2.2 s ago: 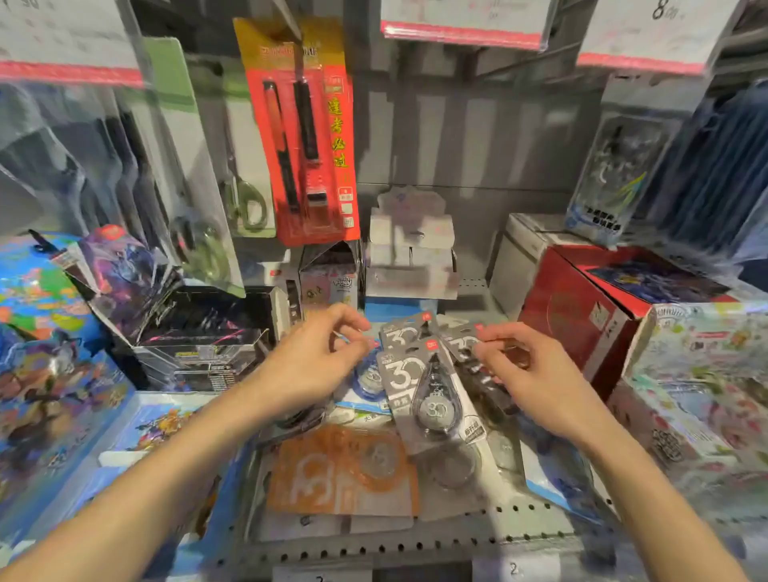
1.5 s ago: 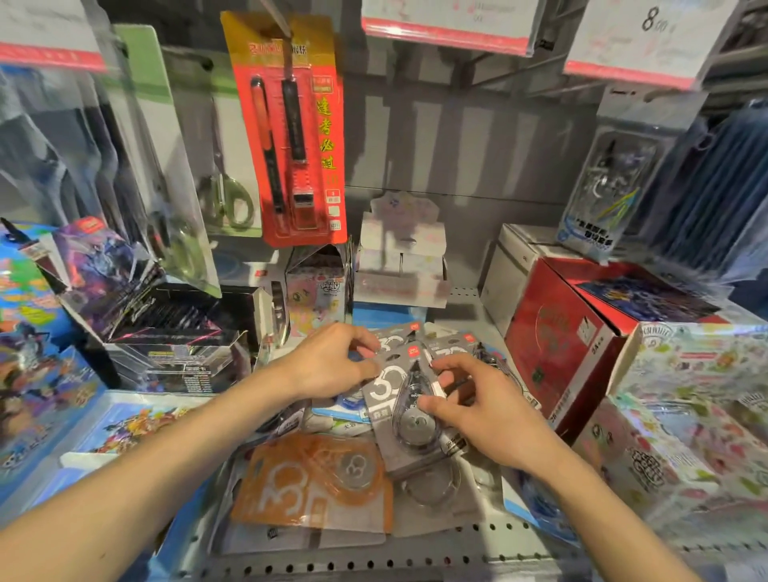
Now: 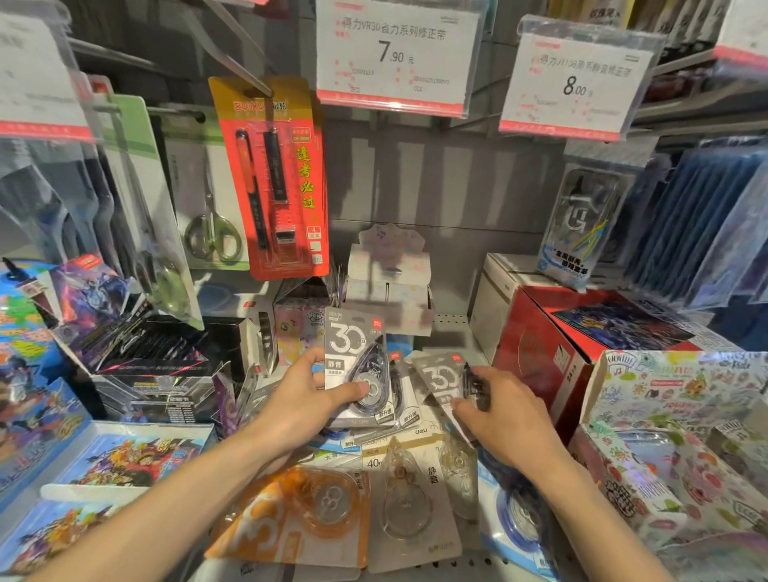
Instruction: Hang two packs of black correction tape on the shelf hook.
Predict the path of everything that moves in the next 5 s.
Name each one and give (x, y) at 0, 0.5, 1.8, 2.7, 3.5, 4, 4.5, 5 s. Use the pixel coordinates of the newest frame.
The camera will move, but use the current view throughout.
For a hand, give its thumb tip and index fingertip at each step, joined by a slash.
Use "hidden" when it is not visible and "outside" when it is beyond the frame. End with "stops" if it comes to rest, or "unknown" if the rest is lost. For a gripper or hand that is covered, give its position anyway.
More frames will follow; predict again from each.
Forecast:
black correction tape pack: (358, 366) (335, 355) (533, 310) outside outside (661, 135) (691, 166) (725, 237)
black correction tape pack: (449, 390) (393, 364) outside outside hidden outside outside outside
left hand: (367, 390)/(346, 358) (368, 374)/(346, 347) (524, 343)/(460, 271) (651, 182)/(696, 68) (699, 175)/(631, 68) (592, 197)/(580, 130) (653, 222)/(583, 164) (668, 270)/(712, 224)
right hand: (452, 397)/(470, 367) (384, 379)/(409, 325) (683, 351)/(651, 300) (721, 279)/(742, 239) (741, 215)/(750, 167) (620, 197)/(634, 167) (616, 211)/(609, 201) (695, 283)/(678, 239)

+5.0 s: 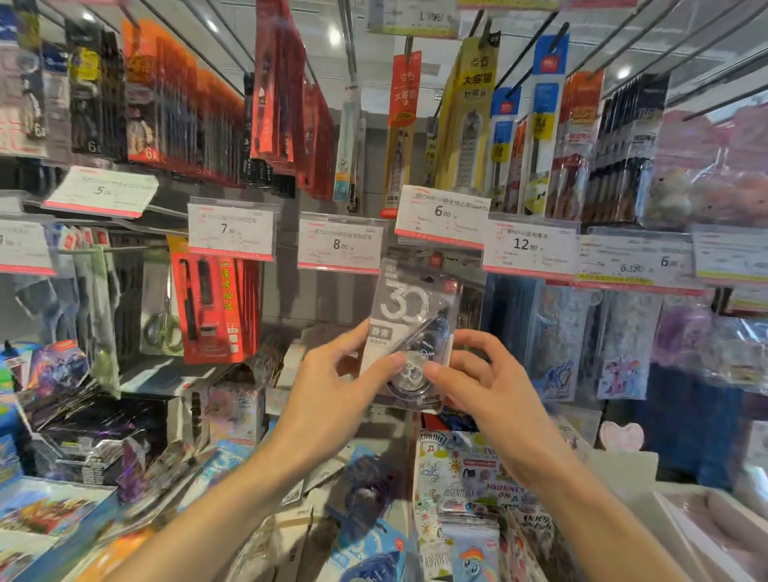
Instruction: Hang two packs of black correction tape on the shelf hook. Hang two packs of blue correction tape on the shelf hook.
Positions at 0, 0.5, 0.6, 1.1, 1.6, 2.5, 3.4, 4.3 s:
black correction tape pack: (412, 336) (448, 333) (447, 324) (441, 307) (441, 311) (418, 301) (409, 298) (409, 298)
left hand: (404, 358)/(408, 327) (402, 226)/(404, 238) (402, 220)/(403, 240) (406, 207)/(399, 238) (405, 203)/(397, 235) (394, 314)/(385, 286) (375, 342)/(378, 332) (160, 419)/(162, 411)
right hand: (426, 368)/(439, 338) (465, 360)/(474, 315) (465, 351)/(477, 303) (455, 322)/(477, 275) (457, 321)/(473, 276) (430, 311)/(452, 279) (507, 355)/(499, 348) (357, 425)/(351, 420)

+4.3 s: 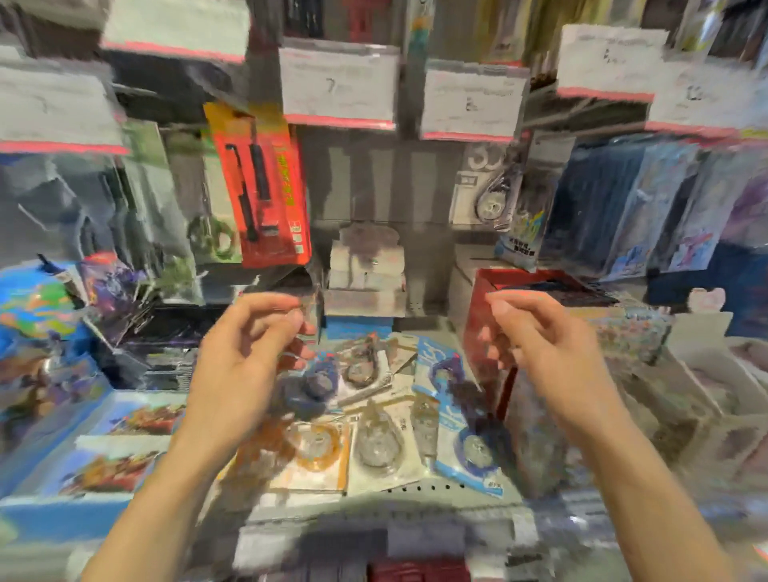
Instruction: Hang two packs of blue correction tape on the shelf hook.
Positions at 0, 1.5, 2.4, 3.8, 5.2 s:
black correction tape pack: (361, 366) (369, 332) (247, 302) (299, 315) (381, 282)
black correction tape pack: hidden (245, 394) (245, 394) (334, 313) (486, 285)
left hand: (292, 316)/(298, 308) (332, 339)/(330, 336) (234, 327)/(225, 286) (309, 330)/(295, 305) (372, 313)/(354, 274)
right hand: (496, 306)/(486, 303) (388, 340)/(395, 322) (299, 373)/(304, 369) (380, 347)/(370, 317) (501, 328)/(508, 294)

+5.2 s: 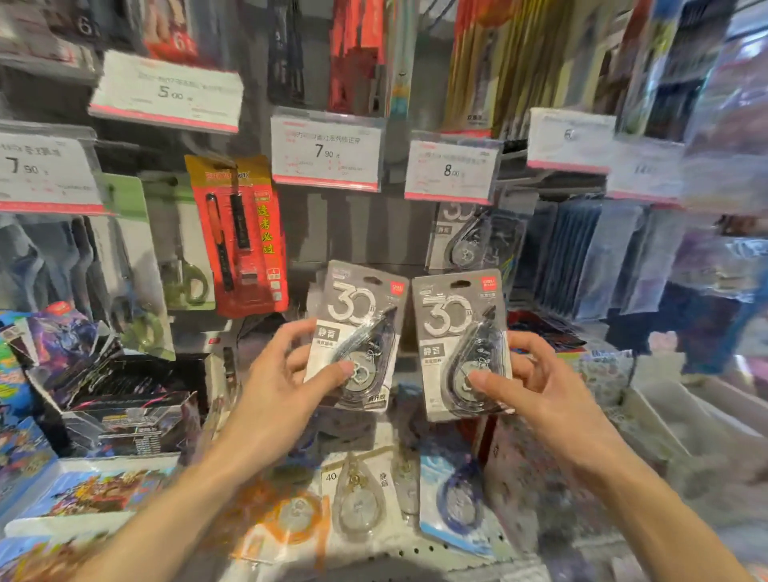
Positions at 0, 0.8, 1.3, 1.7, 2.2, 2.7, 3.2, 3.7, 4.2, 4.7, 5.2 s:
black correction tape pack: (358, 336) (497, 248) (500, 196) (495, 194) (483, 207) (483, 229) (515, 272) (538, 269) (538, 236) (525, 245) (485, 232)
black correction tape pack: (462, 344) (685, 301) (611, 255) (594, 235) (565, 238) (558, 188) (558, 188) (558, 188) hidden hidden hidden
white 6.00 price tag: (570, 140) (570, 140) (579, 129) (584, 130) (572, 141) (572, 141) (572, 141) (572, 142) (576, 132) (569, 142) (569, 142)
left hand: (349, 369)/(330, 328) (511, 286)/(487, 238) (513, 235)/(486, 175) (510, 234)/(482, 173) (498, 244)/(466, 190) (498, 260)/(466, 216) (519, 293)/(517, 251) (532, 150)/(534, 161) (541, 117)/(543, 145) (509, 195)/(515, 200) (468, 248)/(444, 244)
right hand: (477, 383)/(482, 345) (632, 332)/(631, 302) (564, 286)/(580, 254) (566, 260)/(569, 223) (545, 251)/(564, 204) (518, 257)/(512, 246) (538, 304)/(526, 285) (568, 300)/(571, 274) (571, 266)/(575, 236) (564, 256)/(572, 212) (515, 245)/(528, 209)

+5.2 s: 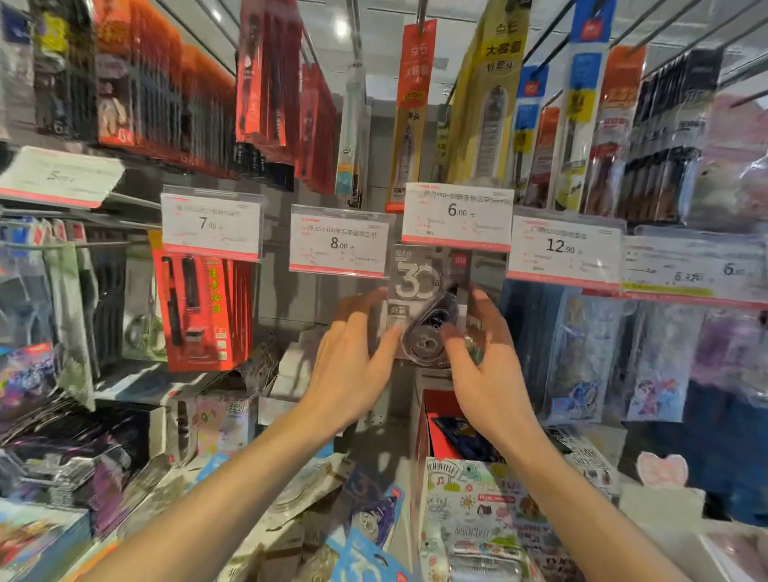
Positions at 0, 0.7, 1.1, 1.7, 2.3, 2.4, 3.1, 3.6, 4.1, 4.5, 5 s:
black correction tape pack: (426, 306) (416, 299) stops
blue correction tape pack: (213, 505) (213, 505) (213, 505) (213, 505) (213, 505) (213, 505) (212, 499) (238, 453) (269, 443) (269, 454) (260, 442)
blue correction tape pack: (366, 509) (366, 509) (366, 509) (366, 509) (366, 509) (366, 509) (366, 509) (366, 509) (366, 509) (360, 506) (339, 445)
left hand: (395, 323)/(380, 316) (402, 309)/(383, 275) (378, 350)/(379, 337) (214, 447)/(218, 435) (136, 448)/(138, 437) (161, 456)/(167, 444) (216, 511)/(187, 495) (217, 473)/(212, 447) (260, 465)/(256, 443) (267, 475)/(261, 454) (264, 455)/(259, 435)
right hand: (449, 323)/(474, 284) (439, 317)/(440, 301) (502, 359)/(494, 348) (437, 454)/(424, 444) (257, 441)/(254, 431) (264, 446)/(261, 439) (272, 504)/(270, 499) (272, 462)/(277, 457) (312, 438)/(320, 425) (345, 507)/(366, 510) (327, 456)/(352, 433)

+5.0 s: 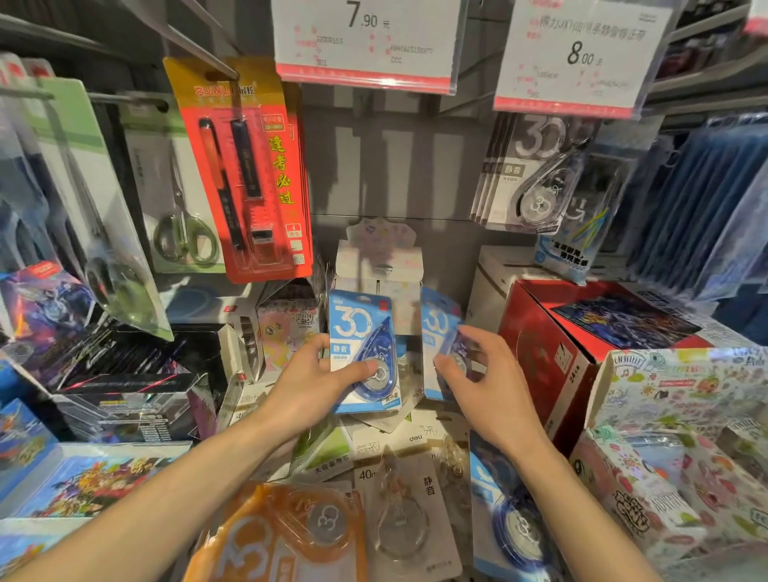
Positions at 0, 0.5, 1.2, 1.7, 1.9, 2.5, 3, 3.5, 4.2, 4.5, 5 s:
blue correction tape pack: (364, 352) (324, 334) (328, 305) (427, 282) (514, 279) (683, 158) (677, 104) (629, 120) (581, 133) (583, 190) (610, 239)
blue correction tape pack: (445, 346) (374, 348) (419, 329) (578, 288) (693, 296) outside outside (748, 186) (542, 170) (643, 164) (643, 164)
left hand: (377, 365)/(359, 344) (349, 353)/(329, 332) (331, 334)/(310, 301) (449, 325)/(432, 275) (559, 320)/(524, 260) outside/(758, 82) outside/(699, 28) (750, 172)/(664, 48) (661, 176)/(605, 86) (643, 229)/(611, 145) (661, 259)/(684, 199)
right hand: (440, 358)/(455, 332) (384, 366)/(391, 321) (431, 355)/(443, 317) (615, 323)/(595, 268) (734, 323)/(702, 266) outside outside (754, 200)/outside (562, 185)/(566, 179) (640, 203)/(631, 202) (680, 260)/(653, 220)

